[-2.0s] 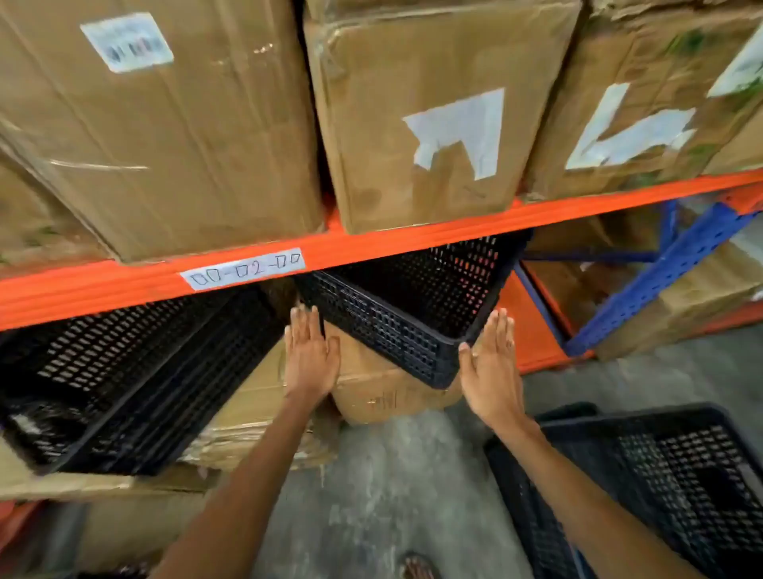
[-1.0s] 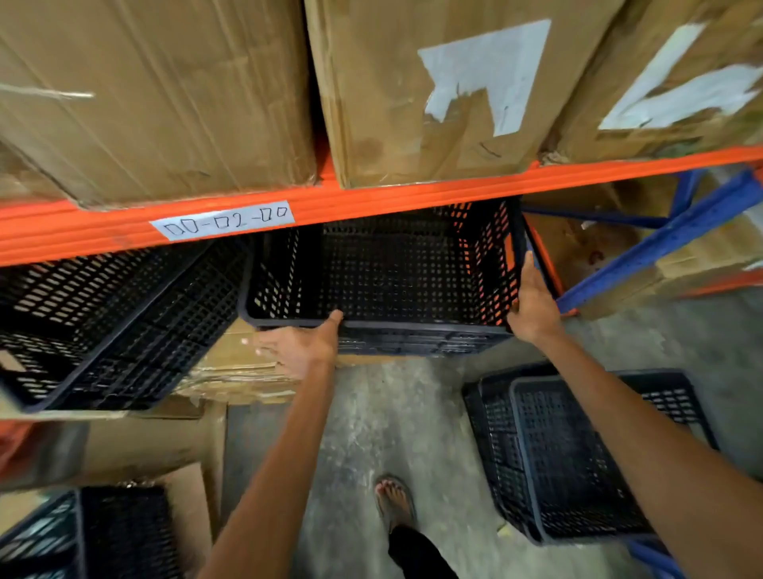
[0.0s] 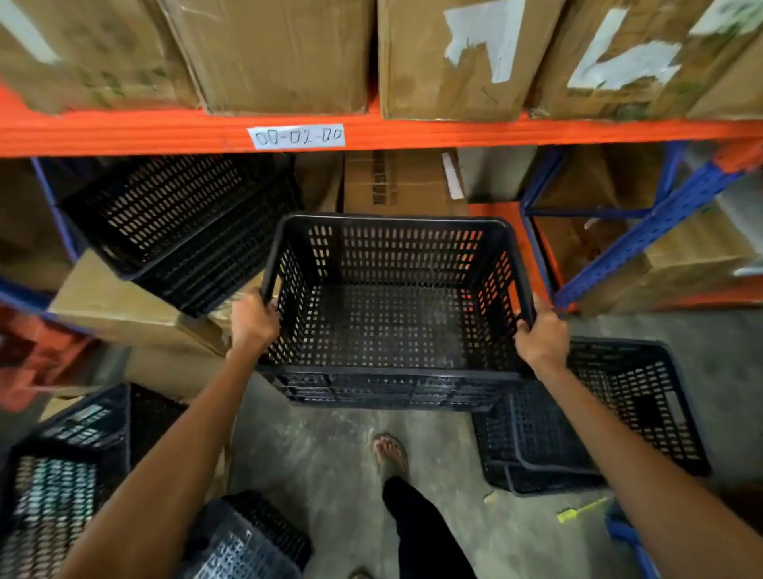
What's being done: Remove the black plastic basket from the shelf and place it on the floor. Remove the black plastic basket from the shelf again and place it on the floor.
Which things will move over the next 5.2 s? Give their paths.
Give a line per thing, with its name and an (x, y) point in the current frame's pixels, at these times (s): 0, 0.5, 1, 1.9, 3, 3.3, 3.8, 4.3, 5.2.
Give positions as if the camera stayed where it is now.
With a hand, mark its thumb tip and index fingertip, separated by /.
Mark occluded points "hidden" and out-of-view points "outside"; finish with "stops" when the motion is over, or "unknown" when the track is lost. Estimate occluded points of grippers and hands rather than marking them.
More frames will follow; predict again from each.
black plastic basket: (393, 310) (354, 475) (369, 431) (363, 404) (363, 404) (363, 404) (363, 404) (363, 404) hidden
black plastic basket: (191, 227) (191, 227) (191, 227) (191, 227) (182, 228) (192, 226) (208, 229) (205, 231) (333, 453)
left hand: (270, 302)/(261, 302) (239, 469)/(229, 472) (294, 437)/(288, 438) (278, 482)/(266, 467) (120, 251)/(77, 259) (135, 264)/(108, 265) (101, 255)/(73, 237) (97, 258)/(71, 248) (199, 453)/(188, 439)
right hand: (522, 321)/(536, 294) (475, 464)/(483, 438) (447, 440)/(454, 424) (364, 466)/(369, 431) (238, 180)/(254, 158) (256, 185)/(277, 159) (283, 193)/(299, 167) (294, 198)/(301, 179) (456, 432)/(462, 388)

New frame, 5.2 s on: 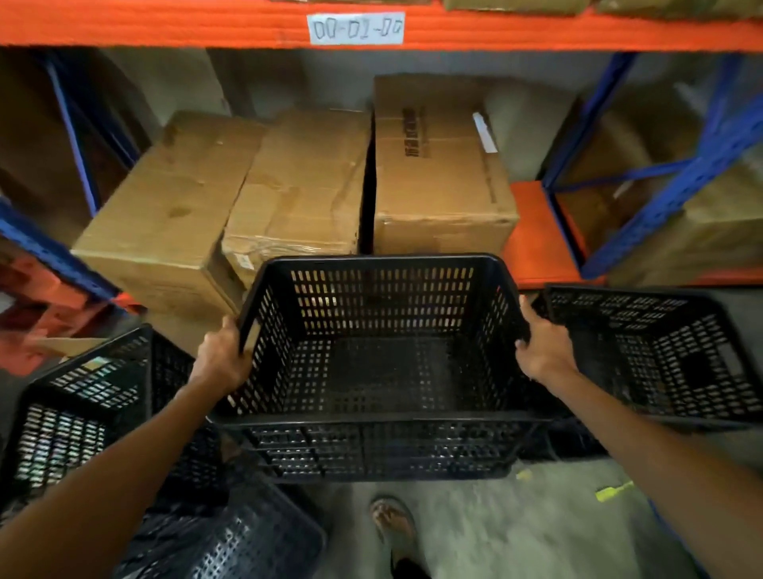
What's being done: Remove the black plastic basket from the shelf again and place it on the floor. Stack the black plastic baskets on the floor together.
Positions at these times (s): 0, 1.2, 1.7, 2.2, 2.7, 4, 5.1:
black plastic basket: (384, 364) (415, 368) (412, 366) (415, 365) (415, 367) (416, 368) (413, 362)
left hand: (246, 348)/(234, 334) (324, 365)/(314, 353) (320, 365)/(309, 355) (325, 364)/(316, 352) (324, 366)/(313, 353) (324, 368)/(315, 355) (326, 361)/(314, 348)
right hand: (520, 336)/(525, 291) (506, 362)/(512, 334) stops

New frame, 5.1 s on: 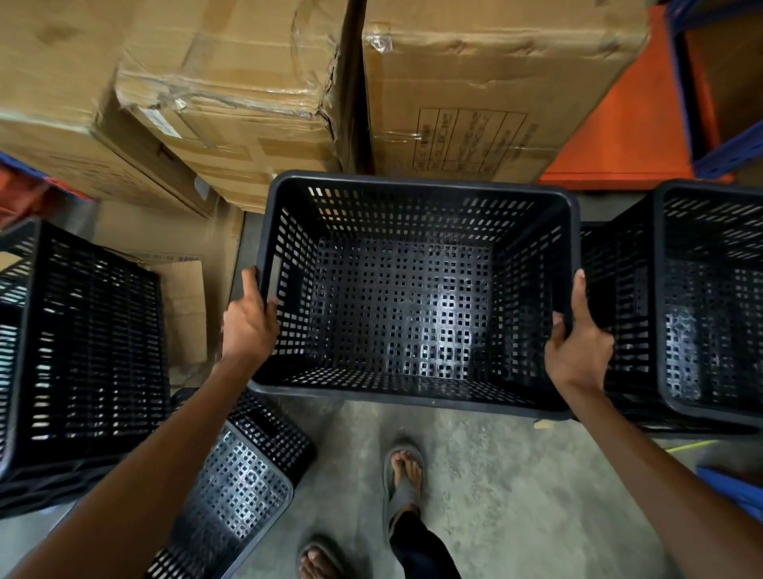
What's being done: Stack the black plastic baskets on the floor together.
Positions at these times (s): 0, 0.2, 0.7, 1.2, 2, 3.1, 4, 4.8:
black plastic basket: (415, 296) (418, 291) (410, 302) (412, 299) (409, 297) (404, 306) (404, 317) (405, 321)
left hand: (270, 294)/(253, 272) (272, 293)/(256, 271) (265, 301)/(251, 279) (267, 301)/(252, 279) (268, 300)/(253, 276) (267, 309)/(246, 281) (265, 332)/(251, 310) (261, 346)/(239, 324)
right hand: (566, 315)/(590, 273) (567, 310)/(593, 268) (560, 326)/(585, 284) (562, 322)/(587, 279) (562, 321)/(588, 281) (557, 337)/(592, 289) (559, 360)/(593, 313) (558, 357)/(589, 306)

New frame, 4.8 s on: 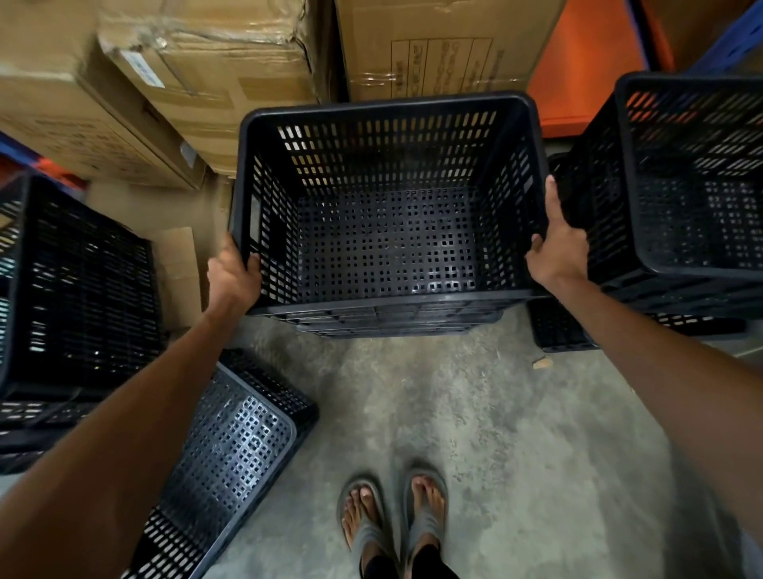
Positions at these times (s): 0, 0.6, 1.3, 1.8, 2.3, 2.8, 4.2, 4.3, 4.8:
left hand: (254, 252)/(230, 236) (253, 256)/(232, 239) (254, 244)/(231, 225) (251, 251)/(232, 234) (254, 244)/(237, 230) (252, 245)/(233, 228) (254, 247)/(234, 233) (254, 250)/(234, 237) (250, 262)/(238, 198)

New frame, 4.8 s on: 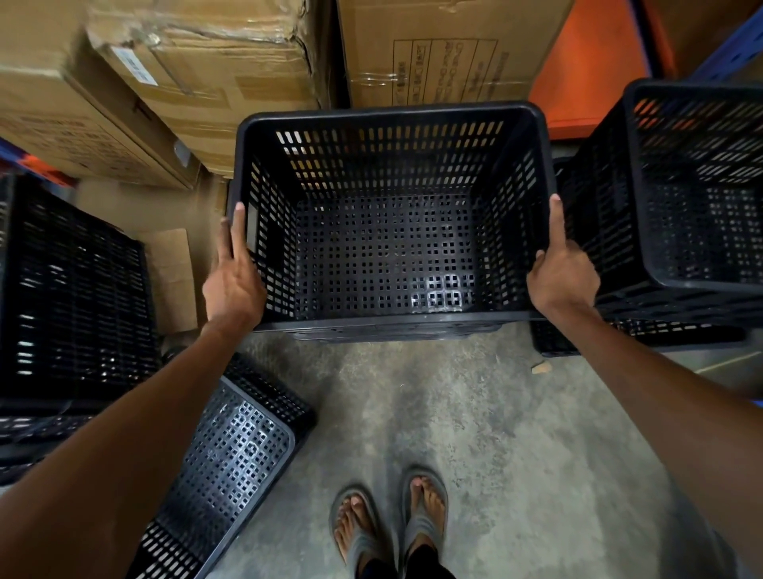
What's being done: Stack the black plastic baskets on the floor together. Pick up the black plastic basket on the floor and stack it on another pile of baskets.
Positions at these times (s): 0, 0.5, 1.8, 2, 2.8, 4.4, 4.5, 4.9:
black plastic basket: (393, 221) (395, 218) (407, 318) stops
black plastic basket: (691, 197) (691, 197) (691, 197) (691, 197) (679, 232) (405, 94) (403, 103) (382, 128)
left hand: (248, 272)/(235, 206) (258, 231)/(239, 167) (352, 210)/(315, 160) (599, 245)/(541, 185) (666, 196)/(612, 158) unknown
right hand: (540, 253)/(566, 195) (534, 207)/(558, 147) (597, 197)/(635, 143) outside outside outside outside outside

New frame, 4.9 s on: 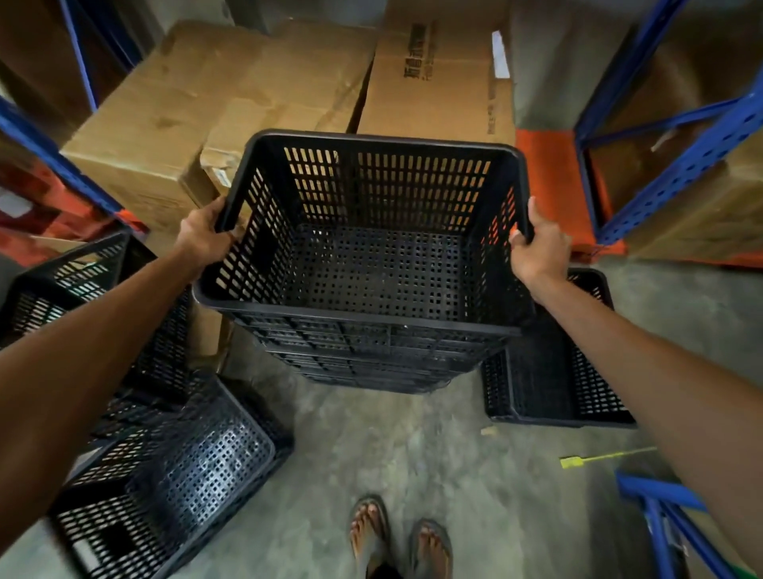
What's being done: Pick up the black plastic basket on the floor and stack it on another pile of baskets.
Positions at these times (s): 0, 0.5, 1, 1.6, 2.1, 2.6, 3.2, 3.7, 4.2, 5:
left hand: (243, 228)/(234, 206) (230, 266)/(214, 246) (225, 249)/(215, 233) (220, 255)/(211, 245) (223, 253)/(211, 238) (215, 264)/(201, 244) (219, 270)/(197, 221) (235, 228)/(217, 202) (230, 242)/(213, 194) (238, 247)/(235, 184)
right hand: (520, 228)/(540, 198) (503, 272)/(542, 217) (512, 272)/(536, 224) (512, 268)/(532, 222) (509, 271)/(528, 225) (503, 279)/(528, 228) (499, 286)/(531, 231) (509, 251)/(537, 212) (505, 251)/(536, 208) (495, 239)/(515, 207)

